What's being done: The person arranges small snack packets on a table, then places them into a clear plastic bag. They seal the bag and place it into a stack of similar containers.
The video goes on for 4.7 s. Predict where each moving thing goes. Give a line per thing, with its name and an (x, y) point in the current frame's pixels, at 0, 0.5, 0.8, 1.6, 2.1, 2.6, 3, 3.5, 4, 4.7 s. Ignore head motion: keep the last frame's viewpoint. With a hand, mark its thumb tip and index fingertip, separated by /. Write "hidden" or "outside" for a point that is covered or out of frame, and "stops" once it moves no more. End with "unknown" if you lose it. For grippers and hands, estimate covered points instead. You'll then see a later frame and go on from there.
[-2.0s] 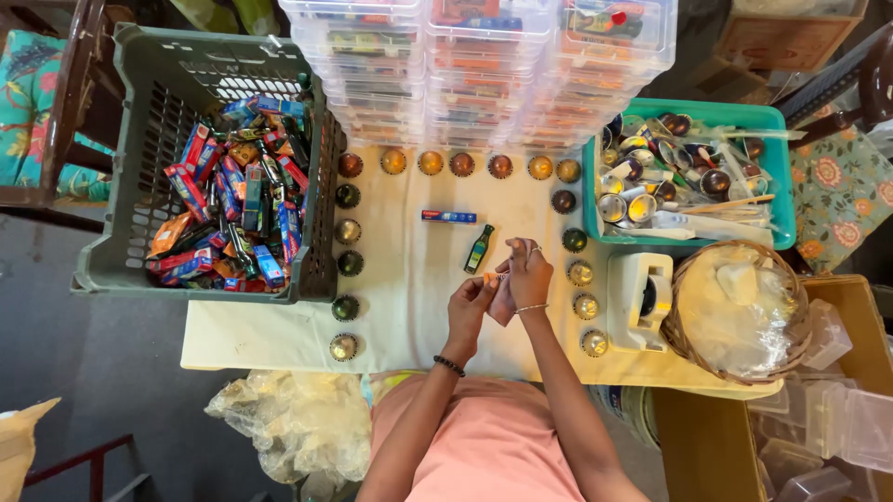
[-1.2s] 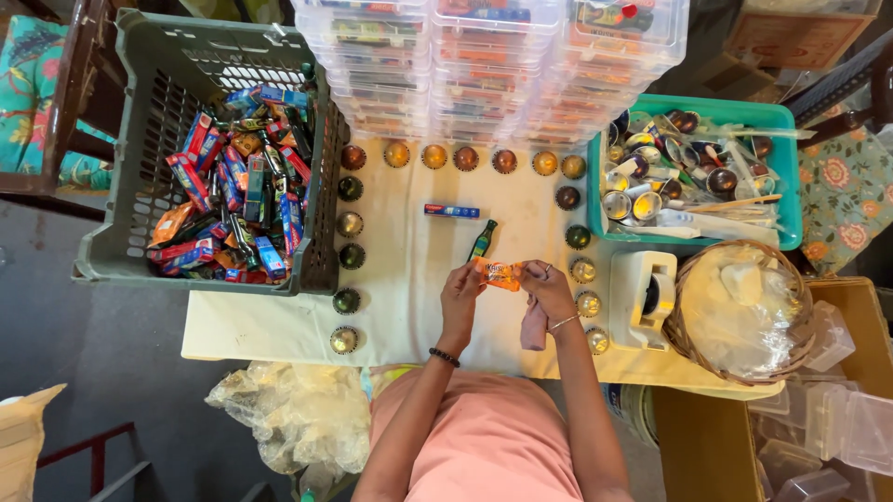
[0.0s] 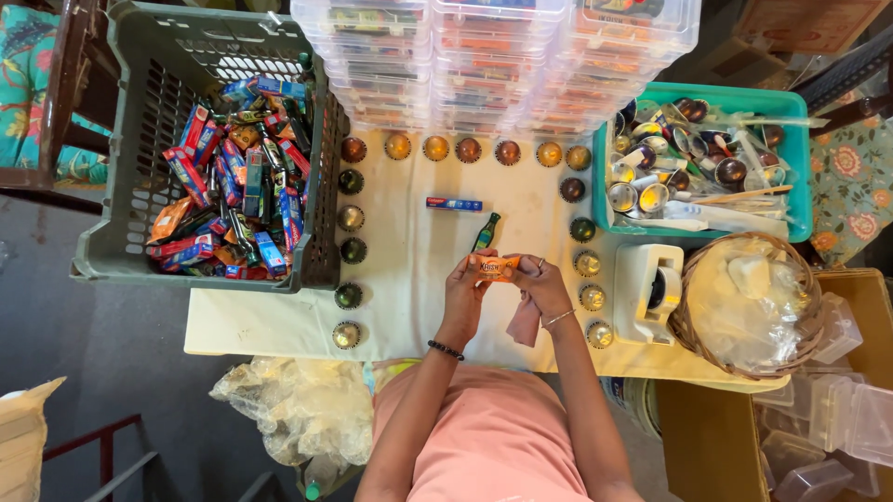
small orange soap packet: (497, 268) (502, 266) (496, 265) (507, 266) (509, 266) (491, 254) (504, 261) (493, 268) (454, 294) hidden
small pink cloth: (523, 322) (524, 319) (519, 317) (524, 314) (524, 313) (524, 290) (516, 287) (507, 283) (504, 306) hidden
left hand: (473, 256)/(489, 252) (480, 254)/(498, 247) (473, 255)/(487, 242) (488, 256)/(502, 242) (487, 252)/(508, 241) (500, 288)/(495, 263) (474, 285)/(476, 261) (456, 288)/(470, 265) (430, 254)/(465, 246) (424, 287)/(454, 268)
right hand: (506, 269)/(506, 263) (512, 269)/(515, 262) (504, 270)/(507, 263) (515, 267)/(517, 261) (520, 265)/(521, 261) (502, 250)/(511, 244) (499, 271)/(509, 237) (489, 278)/(499, 260) (498, 281)/(482, 268) (438, 294)/(442, 283)

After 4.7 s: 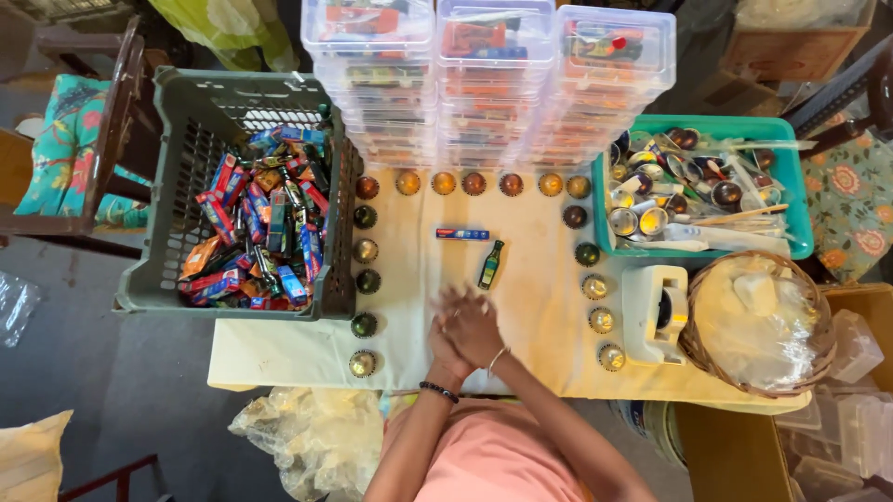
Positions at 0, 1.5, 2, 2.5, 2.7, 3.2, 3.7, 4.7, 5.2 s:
small orange soap packet: hidden (442, 314) (439, 326) (469, 321) (500, 281) (512, 299) (501, 292) stops
blue and red toothpaste box: (462, 234) (462, 234) (462, 234) (462, 234) (462, 234) (457, 266) (455, 269) (464, 300) (453, 303)
small pink cloth: hidden (497, 319) (454, 347) (503, 318) (517, 303) (515, 332) (506, 330) (496, 287) (451, 282)
left hand: (439, 311)/(468, 292) (430, 290)/(445, 273) (435, 314)/(458, 309) (449, 310)/(463, 308) (466, 275)/(468, 265) (465, 308)/(472, 283) (454, 323)/(467, 299) (446, 337)/(459, 319) (435, 346)/(449, 318)
right hand: (453, 318)/(456, 308) (503, 313)/(515, 277) (476, 354)/(442, 328) (500, 324)/(488, 323) (518, 310)/(511, 296) (529, 344)/(513, 312) (520, 344)/(511, 313) (500, 321)/(491, 292) (470, 301)/(455, 286)

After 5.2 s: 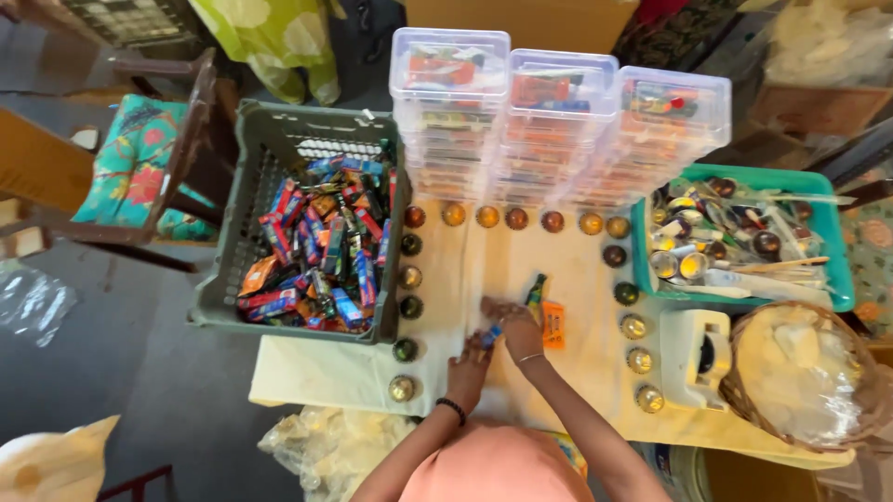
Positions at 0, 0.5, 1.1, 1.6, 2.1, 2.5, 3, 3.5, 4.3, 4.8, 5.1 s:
blue and red toothpaste box: (495, 329) (498, 302) (503, 303) (498, 305) (497, 306) (493, 305) (488, 308) (482, 308) (485, 298) (524, 335) (516, 332)
small pink cloth: (493, 308) (500, 289) (481, 314) (481, 319) (496, 297) (472, 324) (495, 290) (490, 278) (544, 372) (535, 330) (532, 323)
left hand: (474, 370)/(489, 344) (478, 348)/(488, 324) (483, 344)/(493, 323) (480, 346)/(487, 328) (473, 351)/(488, 327) (473, 350)/(481, 332) (468, 356)/(486, 325) (470, 356)/(485, 325) (488, 312)/(470, 288) (519, 321)/(528, 310) (523, 334)/(533, 328)
right hand: (511, 329)/(496, 312) (498, 321)/(493, 298) (498, 324)/(486, 315) (485, 330)/(478, 319) (502, 316)/(500, 310) (483, 330)/(474, 331) (486, 295)/(489, 298) (495, 268)/(491, 265) (562, 358)/(562, 349) (544, 326)/(537, 320) (511, 311)/(504, 309)

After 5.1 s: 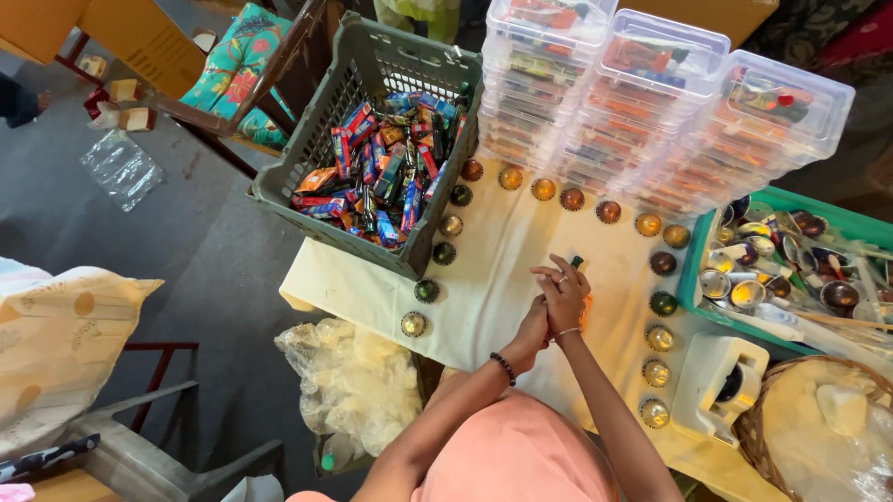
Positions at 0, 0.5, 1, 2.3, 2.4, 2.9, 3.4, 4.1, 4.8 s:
blue and red toothpaste box: (541, 301) (528, 289) (567, 310) (540, 325) (539, 336) hidden hidden (553, 270) (530, 256)
small pink cloth: (560, 296) (558, 281) (559, 284) (552, 314) (549, 328) (532, 316) (581, 307) (528, 301) (520, 297)
left hand: (548, 302)/(559, 301) (523, 282)/(530, 274) (564, 306)/(572, 296) (527, 328)/(540, 320) (533, 342)/(543, 324) (522, 323)/(520, 305) (577, 317)/(571, 298) (525, 309)/(520, 294) (517, 298)/(520, 259)
right hand: (542, 276)/(536, 273) (579, 257)/(572, 246) (577, 258)/(565, 248) (570, 299)/(564, 299) (571, 312)/(561, 312) (544, 330)/(567, 312) (629, 289)/(615, 285) (540, 270)/(541, 277) (526, 270)/(527, 263)

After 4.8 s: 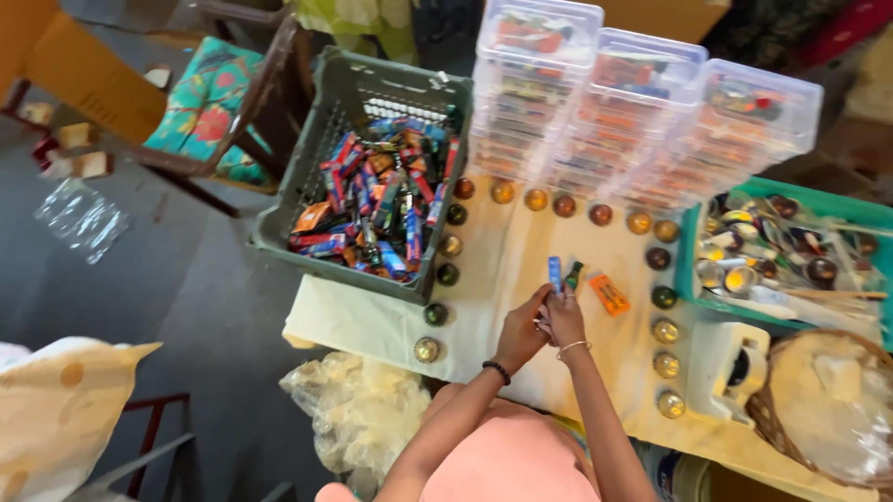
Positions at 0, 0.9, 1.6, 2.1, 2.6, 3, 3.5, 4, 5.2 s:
blue and red toothpaste box: (555, 279) (492, 284) (539, 329) (520, 286) (527, 337) (585, 313) (621, 328) (624, 307) (583, 284)
small pink cloth: (546, 319) (561, 319) (529, 289) (524, 301) (520, 313) (561, 296) (619, 313) (608, 310) (583, 315)
left hand: (549, 323)/(550, 285) (493, 272)/(490, 263) (535, 306)/(545, 309) (509, 300)/(531, 286) (521, 314)/(536, 313) (601, 336)/(591, 298) (621, 344)/(618, 334) (622, 333)/(616, 321) (589, 322)/(580, 276)
right hand: (549, 292)/(548, 284) (565, 298)/(565, 284) (536, 267)/(551, 246) (508, 297)/(531, 268) (528, 292)/(539, 281) (583, 271)/(567, 266) (637, 290)/(623, 299) (620, 289)/(612, 283) (597, 298)/(583, 296)

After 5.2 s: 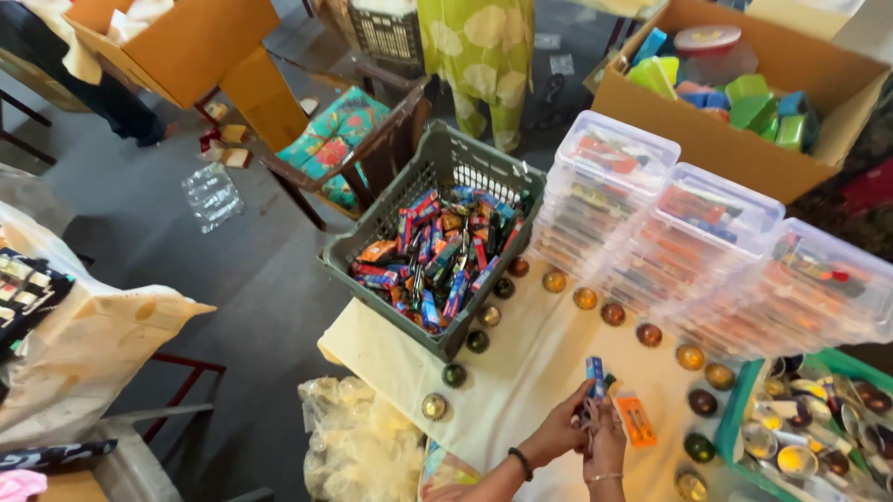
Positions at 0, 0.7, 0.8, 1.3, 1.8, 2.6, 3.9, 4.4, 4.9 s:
blue and red toothpaste box: (594, 382) (588, 398) (592, 393) (583, 391) (592, 397) (564, 420) (595, 427) (592, 384) (580, 418)
small pink cloth: (589, 416) hidden hidden hidden hidden (561, 440) (611, 393) (585, 376) (595, 399)
left hand: (588, 423)/(589, 372) (584, 399)/(604, 402) (586, 406)/(603, 402) (579, 397)/(580, 399) (582, 396)/(593, 394) (561, 433)/(572, 423) (595, 426)/(595, 437) (585, 389)/(585, 393) (579, 409)/(588, 410)
right hand: (607, 402)/(594, 395) (596, 387)/(592, 370) (600, 379)/(597, 363) (593, 391)/(601, 382) (599, 387)/(589, 384) (591, 395)/(579, 390) (632, 386)/(621, 376) (601, 375)/(584, 362) (604, 374)/(588, 365)

